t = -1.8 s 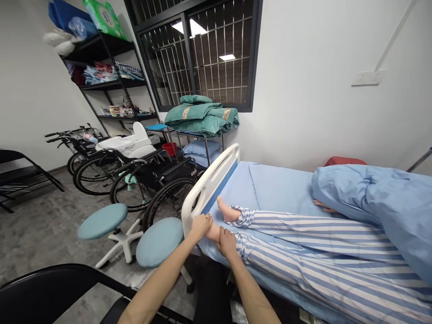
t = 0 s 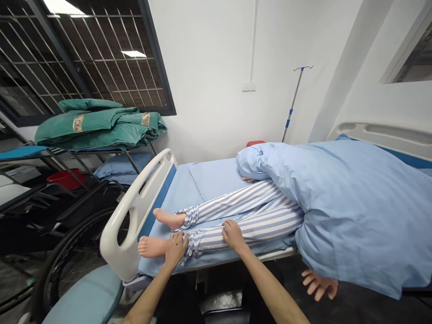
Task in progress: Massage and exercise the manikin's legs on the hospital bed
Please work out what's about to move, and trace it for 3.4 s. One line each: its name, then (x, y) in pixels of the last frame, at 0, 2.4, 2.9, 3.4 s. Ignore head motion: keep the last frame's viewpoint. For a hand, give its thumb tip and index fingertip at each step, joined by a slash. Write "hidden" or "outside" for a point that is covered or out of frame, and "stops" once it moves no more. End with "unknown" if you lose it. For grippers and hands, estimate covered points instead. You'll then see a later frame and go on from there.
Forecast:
right hand: (225, 229)/(222, 227) (170, 231)/(170, 220) stops

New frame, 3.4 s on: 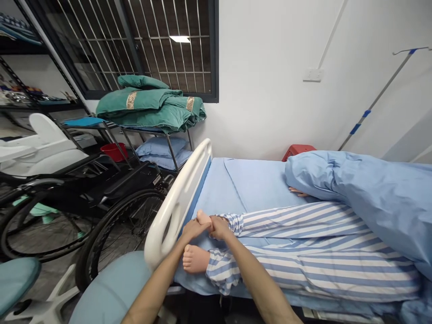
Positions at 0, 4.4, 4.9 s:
right hand: (211, 236)/(210, 223) (207, 273)/(211, 252) (206, 274)/(209, 243)

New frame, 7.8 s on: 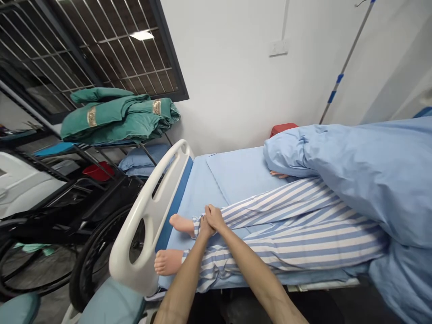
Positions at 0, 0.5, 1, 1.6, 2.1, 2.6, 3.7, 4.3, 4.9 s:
right hand: (206, 207)/(205, 213) (224, 196)/(223, 204) (249, 189)/(250, 197) (281, 178)/(280, 187) (304, 174)/(302, 181) (297, 182)/(293, 186) (256, 189)/(257, 197) (291, 173)/(290, 181) (299, 177)/(296, 180)

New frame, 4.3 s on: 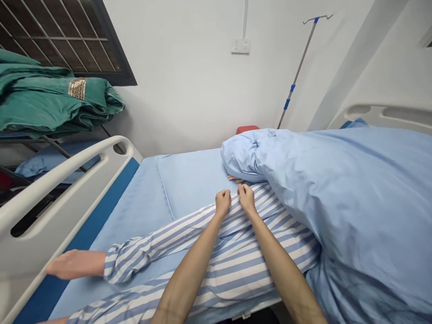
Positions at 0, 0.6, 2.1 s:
left hand: (228, 193)/(228, 201) (194, 210)/(194, 219) (198, 207)/(199, 215)
right hand: (241, 184)/(240, 193) (251, 187)/(249, 190) (212, 196)/(212, 205)

